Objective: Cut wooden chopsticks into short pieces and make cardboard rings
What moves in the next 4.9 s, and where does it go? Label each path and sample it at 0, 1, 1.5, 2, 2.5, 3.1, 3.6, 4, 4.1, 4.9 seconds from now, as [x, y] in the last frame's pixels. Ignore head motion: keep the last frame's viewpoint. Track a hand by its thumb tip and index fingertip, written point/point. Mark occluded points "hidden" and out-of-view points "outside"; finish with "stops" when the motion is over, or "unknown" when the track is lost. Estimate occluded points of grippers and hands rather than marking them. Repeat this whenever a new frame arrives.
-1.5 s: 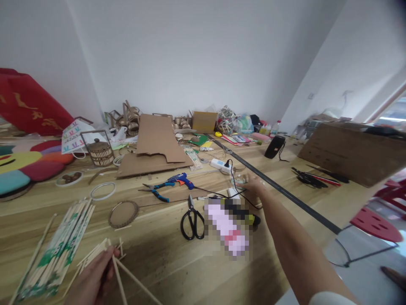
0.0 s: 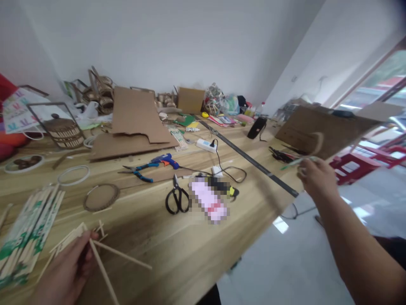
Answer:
blue-handled pliers: [140, 170] [140, 170] [140, 170] [140, 170] [136, 171] [135, 174] [160, 146] [147, 190] [142, 202] [138, 223]
wooden chopstick: [121, 254] [118, 246] [117, 242] [66, 233] [51, 197] [110, 208] [94, 190] [76, 199] [78, 204] [86, 214]
wooden chopstick: [105, 273] [114, 260] [119, 254] [151, 216] stops

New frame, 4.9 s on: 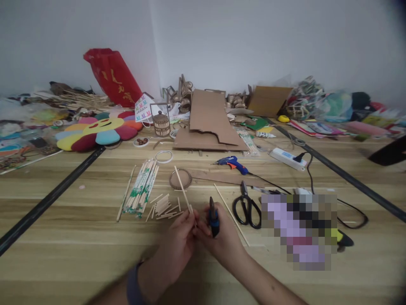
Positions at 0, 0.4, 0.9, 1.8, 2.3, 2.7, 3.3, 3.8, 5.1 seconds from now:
blue-handled pliers: [213, 217] [213, 212] [203, 213] [219, 204] [217, 206] [214, 212] [204, 219] [215, 209] [222, 241]
wooden chopstick: [183, 191] [179, 186] [159, 180] [205, 191] [207, 194] [206, 194] [188, 192] [189, 193] [212, 211]
left hand: [199, 211]/[201, 222] [197, 213]/[199, 220] [192, 215]/[193, 226] [212, 227]/[211, 243] [212, 229]/[211, 246] [211, 231]/[213, 238] [199, 216]/[199, 218] [198, 215]/[198, 218] [213, 241]/[212, 247]
right hand: [197, 229]/[202, 213] [195, 226]/[203, 211] [206, 222]/[203, 214] [203, 218]/[210, 215] [201, 218]/[209, 216] [201, 221]/[207, 219] [197, 230]/[201, 219] [211, 227]/[210, 221] [228, 263]/[222, 257]

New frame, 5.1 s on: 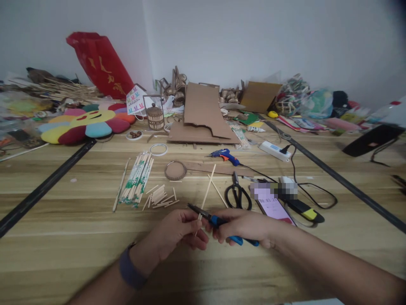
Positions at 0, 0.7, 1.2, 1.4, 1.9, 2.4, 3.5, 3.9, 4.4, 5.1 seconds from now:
blue-handled pliers: [216, 222] [213, 222] [213, 223] [213, 223] [216, 222] [215, 222] [209, 194] [200, 194] [213, 196] [203, 205]
wooden chopstick: [206, 197] [208, 198] [209, 197] [211, 197] [209, 200] [210, 202] [210, 184] [217, 191] [219, 191] [208, 199]
left hand: [207, 222]/[207, 228] [209, 224]/[208, 232] [210, 226]/[210, 234] [210, 226]/[208, 232] [209, 221]/[209, 231] [209, 222]/[211, 233] [190, 203]/[192, 210] [185, 206]/[189, 209] [195, 201]/[195, 212] [208, 213]/[203, 225]
right hand: [221, 239]/[215, 236] [221, 240]/[215, 237] [224, 239]/[216, 234] [224, 240]/[216, 235] [224, 243]/[213, 236] [224, 245]/[214, 234] [210, 199]/[204, 192] [201, 200]/[203, 199] [204, 199]/[209, 203] [200, 215]/[191, 190]

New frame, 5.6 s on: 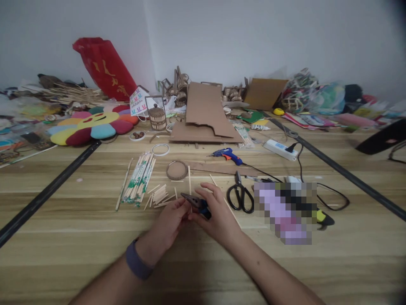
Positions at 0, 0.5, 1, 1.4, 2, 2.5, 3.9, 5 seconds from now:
blue-handled pliers: [198, 204] [198, 204] [210, 203] [199, 213] [216, 197] [218, 208] [210, 213] [208, 214]
wooden chopstick: [190, 188] [190, 188] [174, 178] [182, 179] [182, 179] [197, 184] [204, 194] [203, 197]
short wooden chopstick piece: hidden hidden hidden hidden hidden [190, 202] [193, 213] [192, 215]
left hand: [196, 203]/[193, 207] [198, 206]/[198, 206] [187, 192]/[188, 198] [195, 198]/[197, 204] [191, 195]/[194, 201] [200, 206]/[198, 209] [203, 217]/[202, 224] [201, 212]/[201, 221]
right hand: [193, 213]/[194, 191] [195, 214]/[194, 193] [198, 206]/[200, 209] [192, 224]/[189, 216] [219, 216]/[214, 209] [231, 229]/[219, 221] [225, 241]/[211, 228] [220, 239]/[209, 229]

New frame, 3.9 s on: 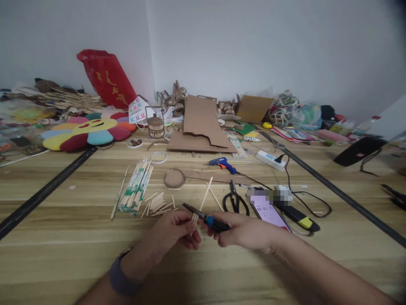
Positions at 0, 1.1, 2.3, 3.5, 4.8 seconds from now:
blue-handled pliers: [208, 220] [206, 221] [193, 202] [197, 211] [214, 210]
wooden chopstick: [203, 201] [202, 204] [204, 197] hidden [188, 198]
short wooden chopstick piece: [192, 220] [191, 222] hidden hidden [182, 205]
left hand: [203, 223]/[201, 231] [200, 218]/[199, 228] [182, 210]/[186, 212] [199, 212]/[193, 224] [192, 206]/[189, 213]
right hand: [222, 247]/[209, 236] [218, 245]/[207, 236] [195, 207]/[195, 205] [194, 219]/[187, 203] [211, 219]/[210, 220]

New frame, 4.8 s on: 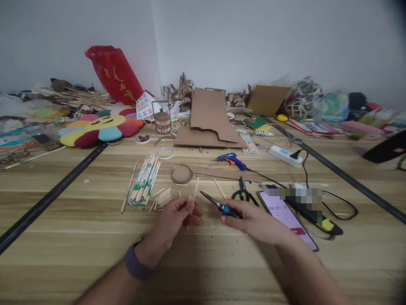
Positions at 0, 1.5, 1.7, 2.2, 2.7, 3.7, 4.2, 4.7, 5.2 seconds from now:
blue-handled pliers: [223, 208] [207, 206] [208, 206] [207, 207] [207, 208] [208, 209] stops
wooden chopstick: [195, 195] [199, 196] [199, 196] [200, 197] [203, 199] [204, 198] [200, 206] stops
short wooden chopstick piece: [189, 202] [191, 202] [192, 201] [192, 202] [193, 204] [193, 204] [192, 207] [190, 217] [190, 217]
left hand: [199, 202]/[196, 210] [201, 203]/[197, 214] [201, 203]/[196, 216] [201, 203]/[196, 217] [202, 205]/[199, 218] [202, 206]/[196, 222] [201, 208]/[202, 216] stops
right hand: [219, 216]/[218, 217] [209, 218]/[205, 218] [210, 219]/[209, 220] [209, 221]/[205, 220] [209, 223]/[206, 222] [208, 219]/[202, 218] [211, 225]/[203, 222] [212, 225]/[204, 225] [212, 225]/[201, 223]

